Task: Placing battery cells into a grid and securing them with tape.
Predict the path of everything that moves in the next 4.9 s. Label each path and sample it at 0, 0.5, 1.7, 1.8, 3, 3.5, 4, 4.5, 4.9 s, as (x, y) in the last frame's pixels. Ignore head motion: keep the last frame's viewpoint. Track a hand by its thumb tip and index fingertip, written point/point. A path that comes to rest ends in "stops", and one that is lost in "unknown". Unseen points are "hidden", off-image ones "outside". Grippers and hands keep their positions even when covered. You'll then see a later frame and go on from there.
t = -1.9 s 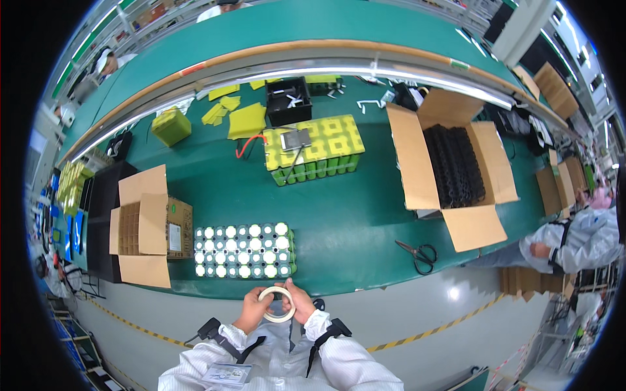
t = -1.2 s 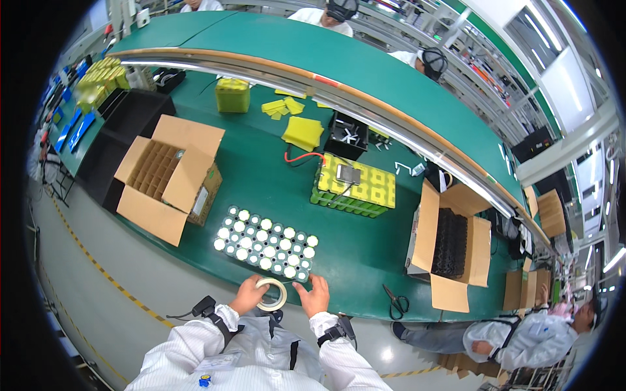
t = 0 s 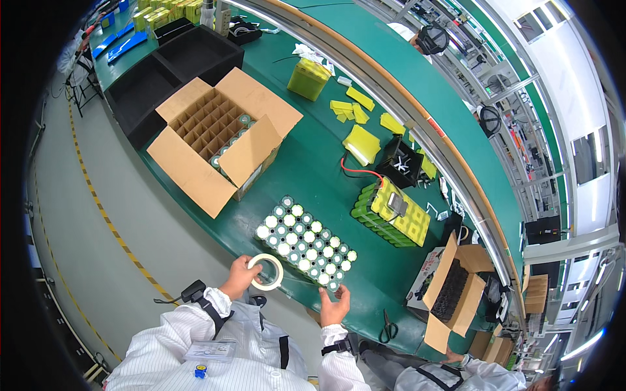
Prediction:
roll of tape: (265, 272) (266, 273) (243, 256) (243, 256) (236, 232) (242, 216) stops
left hand: (261, 266)/(257, 263) (261, 269)/(258, 265) (237, 256)/(236, 255) (237, 256)/(236, 255) (228, 231)/(230, 233) (235, 216)/(239, 220) stops

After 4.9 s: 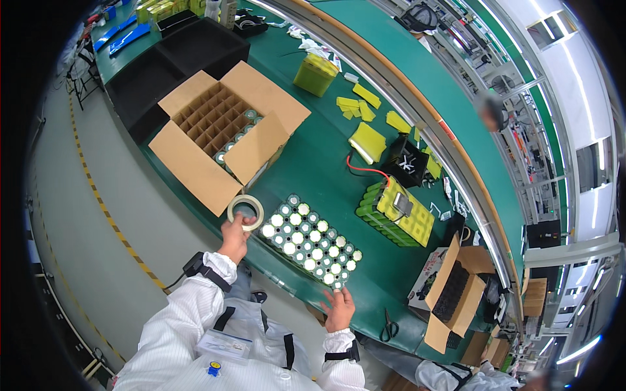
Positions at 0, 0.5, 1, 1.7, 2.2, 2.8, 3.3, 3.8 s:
roll of tape: (246, 212) (246, 211) (246, 215) (247, 213) (244, 213) (246, 218) (256, 228) (256, 223)
cardboard box with dividers and battery cells: (229, 134) (229, 134) (229, 134) (229, 134) (229, 134) (229, 134) (229, 137) (211, 98)
left hand: (239, 212)/(241, 215) (241, 211)/(243, 214) (240, 215)/(243, 218) (240, 212)/(244, 216) (236, 213)/(240, 215) (236, 216)/(243, 220) (244, 224)/(248, 226) (248, 222)/(253, 223)
right hand: (336, 291)/(341, 287) (337, 290)/(340, 285) (334, 292)/(337, 286) (337, 292)/(340, 286) (334, 293)/(338, 287) (361, 269)/(369, 261) (247, 184)/(267, 173) (245, 144)/(254, 140)

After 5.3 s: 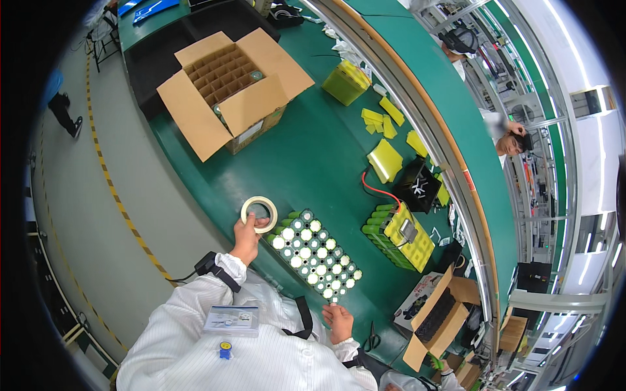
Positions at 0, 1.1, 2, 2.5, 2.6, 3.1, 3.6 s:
roll of tape: (259, 214) (259, 216) (266, 213) (273, 211) (272, 209) (276, 214) (274, 215)
left hand: (251, 212)/(255, 215) (253, 214)/(256, 217) (260, 211)/(262, 214) (266, 208)/(272, 211) (264, 208)/(272, 211) (265, 211)/(282, 221) (263, 210)/(277, 219)
right hand: (332, 305)/(329, 306) (336, 305)/(335, 301) (338, 306)/(339, 302) (335, 310)/(335, 306) (334, 310)/(333, 306) (358, 314)/(361, 312) (306, 199)/(309, 197)

